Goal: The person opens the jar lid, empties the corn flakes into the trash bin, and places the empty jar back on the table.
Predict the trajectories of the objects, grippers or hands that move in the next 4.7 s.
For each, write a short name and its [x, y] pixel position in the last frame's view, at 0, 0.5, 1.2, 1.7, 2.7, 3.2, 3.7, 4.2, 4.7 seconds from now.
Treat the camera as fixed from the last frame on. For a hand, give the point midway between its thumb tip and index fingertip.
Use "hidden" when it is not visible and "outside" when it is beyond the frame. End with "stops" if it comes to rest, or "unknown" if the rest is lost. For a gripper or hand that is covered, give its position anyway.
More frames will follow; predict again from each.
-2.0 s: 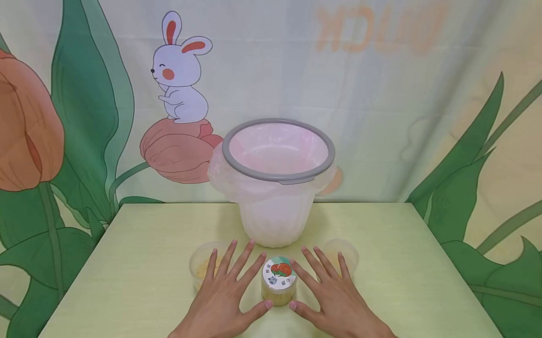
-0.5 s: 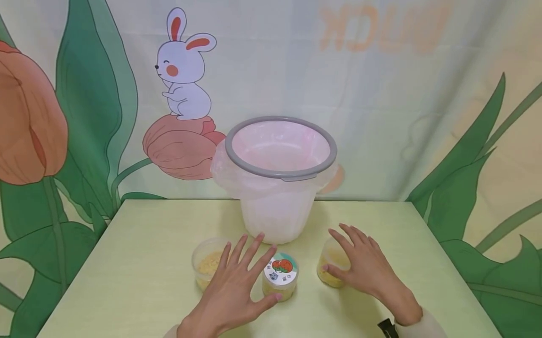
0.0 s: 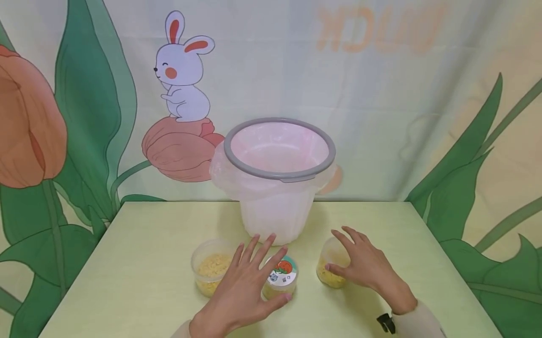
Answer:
clear plastic jar of corn flakes: [334, 264] [334, 263] [330, 262] [327, 257] [306, 245] [291, 247] [279, 245] [272, 245] [267, 247]
translucent round jar lid: [338, 252] [338, 251] [337, 250] [336, 250] [326, 239] [311, 241] [298, 239] [292, 239] [291, 242]
right hand: [317, 240] [316, 242] [315, 241] [315, 238] [303, 228] [290, 229] [279, 231] [275, 224] [271, 227]

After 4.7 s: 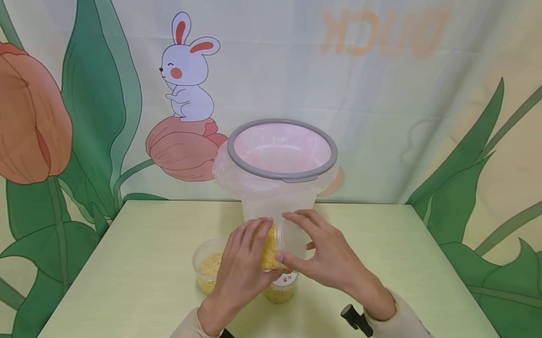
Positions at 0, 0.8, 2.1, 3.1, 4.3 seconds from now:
right hand: [273, 227] [274, 235] [276, 238] [273, 235] [279, 226]

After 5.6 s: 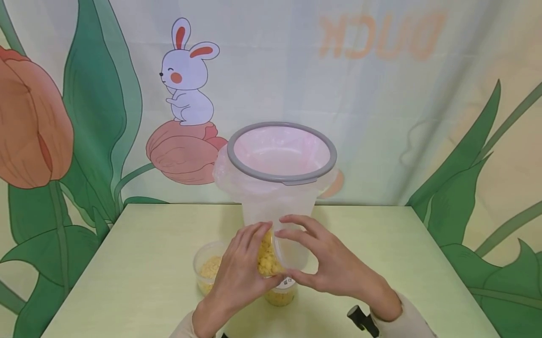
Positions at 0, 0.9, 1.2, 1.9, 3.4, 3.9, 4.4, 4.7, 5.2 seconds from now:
clear plastic jar of corn flakes: [267, 251] [269, 251] [270, 251] [267, 251] [253, 243] [245, 238] [242, 237] [238, 236] [233, 231]
translucent round jar lid: [290, 250] [294, 247] [295, 246] [294, 250] [326, 248] [331, 259] [332, 269] [334, 274] [335, 278]
left hand: [272, 241] [274, 242] [274, 243] [273, 240] [253, 234] [245, 231] [243, 229] [239, 229] [234, 225]
right hand: [275, 244] [279, 223] [275, 228] [275, 240] [304, 240] [309, 249] [311, 258] [312, 262] [312, 267]

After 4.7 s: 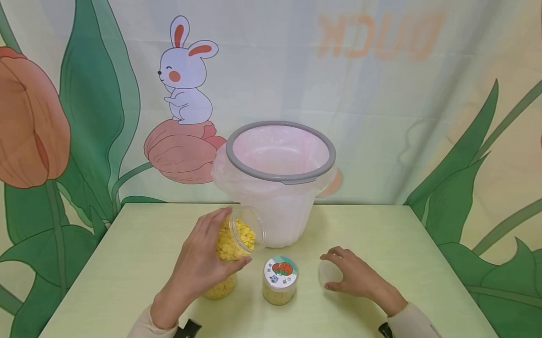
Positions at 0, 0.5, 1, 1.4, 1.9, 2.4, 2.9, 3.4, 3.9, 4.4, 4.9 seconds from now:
clear plastic jar of corn flakes: [237, 236] [232, 231] [227, 227] [224, 223] [223, 219] [223, 215] [220, 203] [219, 189] [219, 167] [217, 152] [226, 135]
left hand: [238, 228] [233, 224] [229, 221] [227, 217] [225, 214] [224, 209] [222, 199] [221, 187] [220, 170] [219, 153] [227, 140]
right hand: [311, 261] [311, 266] [310, 258] [312, 242] [312, 222] [314, 204] [322, 164] [320, 145] [319, 141] stops

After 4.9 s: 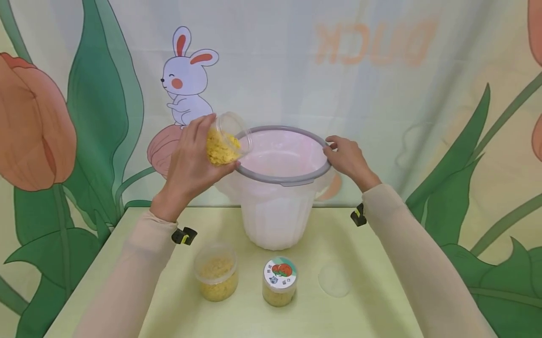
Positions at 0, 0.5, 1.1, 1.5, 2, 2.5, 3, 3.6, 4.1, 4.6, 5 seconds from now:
clear plastic jar of corn flakes: [226, 140] [235, 129] [244, 126] [247, 124] [248, 126] [248, 127] [246, 128] [248, 130] [249, 130] stops
left hand: [227, 145] [235, 134] [244, 130] [247, 129] [248, 130] [249, 132] stops

